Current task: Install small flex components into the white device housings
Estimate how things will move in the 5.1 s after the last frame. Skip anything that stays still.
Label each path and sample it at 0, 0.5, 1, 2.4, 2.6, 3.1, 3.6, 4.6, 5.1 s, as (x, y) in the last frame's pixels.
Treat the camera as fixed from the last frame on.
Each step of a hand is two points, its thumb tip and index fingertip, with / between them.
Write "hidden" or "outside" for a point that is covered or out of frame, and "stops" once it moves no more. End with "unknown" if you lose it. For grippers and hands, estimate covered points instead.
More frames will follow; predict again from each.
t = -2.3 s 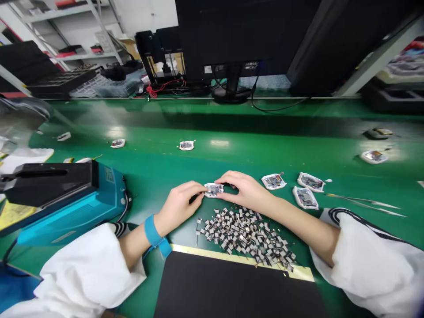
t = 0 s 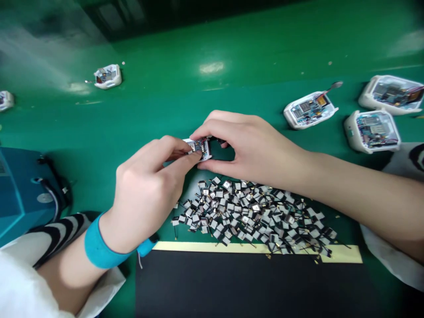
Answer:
left hand: (195, 159)/(199, 158) (197, 158)/(199, 157) (196, 160)/(201, 157) (190, 163)/(198, 161) (189, 163)/(198, 162) (185, 163)/(200, 161) (182, 168)/(194, 133) (188, 164)/(168, 105) (193, 169)/(171, 111)
right hand: (198, 163)/(194, 147) (199, 165)/(194, 144) (199, 164)/(194, 143) (196, 159)/(202, 160) (191, 161)/(199, 162) (189, 152)/(206, 165) (221, 108)/(230, 111) (189, 143)/(194, 144) (180, 143)/(179, 145)

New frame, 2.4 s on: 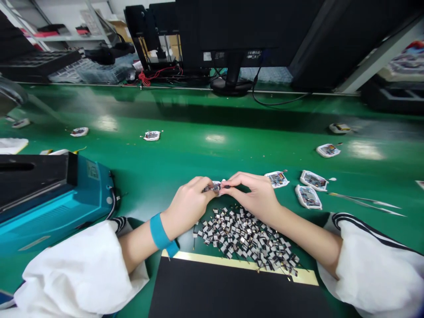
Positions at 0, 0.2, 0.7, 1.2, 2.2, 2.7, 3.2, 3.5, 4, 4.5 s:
left hand: (214, 194)/(217, 194) (213, 194)/(216, 195) (210, 193)/(218, 194) (212, 195)/(221, 178) (214, 194)/(212, 163) (216, 197)/(213, 166) (217, 196)/(211, 167) (217, 196)/(211, 170) (216, 194)/(207, 170) (218, 199)/(212, 174)
right hand: (222, 191)/(226, 191) (220, 191)/(224, 192) (220, 187)/(227, 195) (236, 170)/(240, 172) (217, 182)/(218, 183) (217, 181)/(212, 182) (218, 177)/(214, 181) (214, 179)/(214, 181) (222, 182)/(210, 177) (214, 185)/(217, 184)

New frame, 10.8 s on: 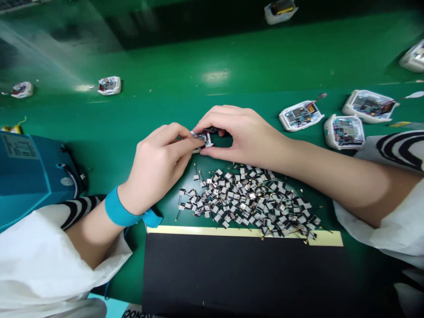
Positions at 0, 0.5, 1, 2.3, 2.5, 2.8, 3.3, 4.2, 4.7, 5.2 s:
small black pressing tool: hidden hidden hidden (240, 93) (237, 112) (217, 125) (209, 129) (208, 126) hidden hidden
left hand: (195, 146)/(204, 145) (196, 146)/(205, 145) (197, 145)/(206, 145) (195, 145)/(204, 146) (195, 146)/(204, 145) (194, 147)/(204, 147) (194, 146)/(204, 148) (194, 146)/(204, 147) (190, 150)/(197, 109) (208, 156)/(211, 104)
right hand: (200, 150)/(197, 137) (201, 150)/(198, 139) (202, 150)/(199, 140) (228, 94)/(213, 98) (224, 118)/(215, 108) (208, 129)/(204, 131) (202, 135)/(203, 139) (199, 132)/(212, 139) (217, 125)/(214, 129) (208, 148)/(212, 146)

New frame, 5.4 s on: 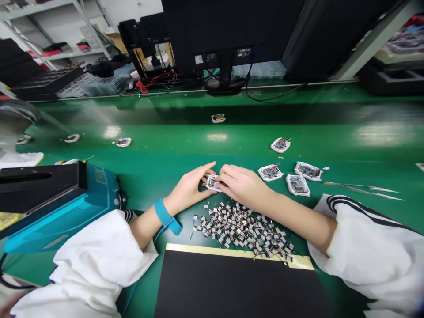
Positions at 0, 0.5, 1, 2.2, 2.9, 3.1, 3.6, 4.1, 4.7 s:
white device housing: (215, 183) (218, 186) (217, 183) (213, 182) (211, 182) (209, 183) (185, 145) (169, 141) (169, 141)
white device housing: (280, 145) (280, 145) (280, 145) (280, 145) (280, 145) (280, 145) (280, 145) (246, 142) (221, 180)
left hand: (216, 191)/(218, 163) (220, 194)/(218, 165) (219, 192)/(215, 166) (217, 191)/(210, 167) (218, 191)/(210, 168) (218, 191)/(211, 168) (191, 153)/(182, 139) (207, 201)/(210, 200) (200, 201)/(205, 199)
right hand: (218, 183)/(219, 183) (217, 179)/(221, 181) (219, 177)/(217, 178) (213, 175)/(214, 177) (211, 177)/(213, 176) (211, 179)/(210, 178) (252, 143)/(236, 142) (248, 149)/(242, 141) (221, 183)/(218, 174)

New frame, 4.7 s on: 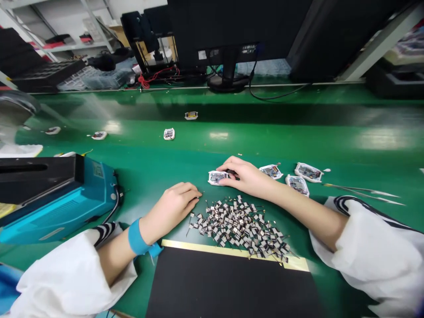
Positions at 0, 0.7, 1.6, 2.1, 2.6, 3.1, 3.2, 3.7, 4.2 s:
white device housing: (219, 178) (227, 176) (230, 179) (231, 180) (232, 180) (232, 179) (230, 179) (224, 179) (221, 180)
small black pressing tool: hidden hidden hidden hidden hidden (231, 173) (233, 173) (242, 176) (230, 176)
left hand: (197, 198)/(202, 197) (218, 182)/(221, 180) (219, 183)/(223, 181) (221, 184)/(225, 183) (220, 184)/(225, 183) (220, 184)/(224, 182) (219, 184)/(224, 182) (218, 184)/(223, 184) (218, 184)/(218, 188)
right hand: (219, 181)/(217, 172) (221, 187)/(215, 174) (221, 187)/(217, 176) (220, 188)/(219, 179) (221, 188)/(218, 176) (223, 181)/(219, 174) (230, 171)/(222, 170) (236, 180)/(238, 179) (224, 180)/(234, 184)

